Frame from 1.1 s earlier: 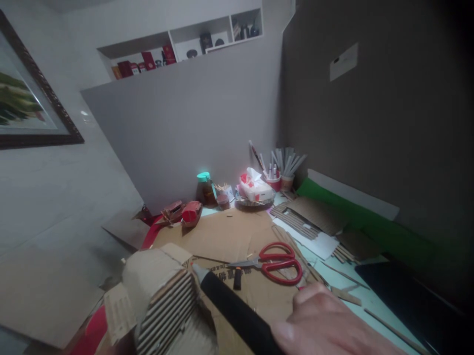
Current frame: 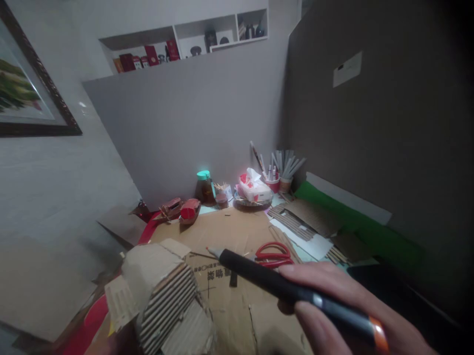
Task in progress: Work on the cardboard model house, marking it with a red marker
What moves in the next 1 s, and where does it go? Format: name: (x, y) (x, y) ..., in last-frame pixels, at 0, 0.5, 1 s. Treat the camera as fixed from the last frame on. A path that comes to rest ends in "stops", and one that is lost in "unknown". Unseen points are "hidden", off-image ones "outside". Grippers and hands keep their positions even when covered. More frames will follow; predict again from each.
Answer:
black pen-shaped tool: hidden (275, 239) (251, 251)

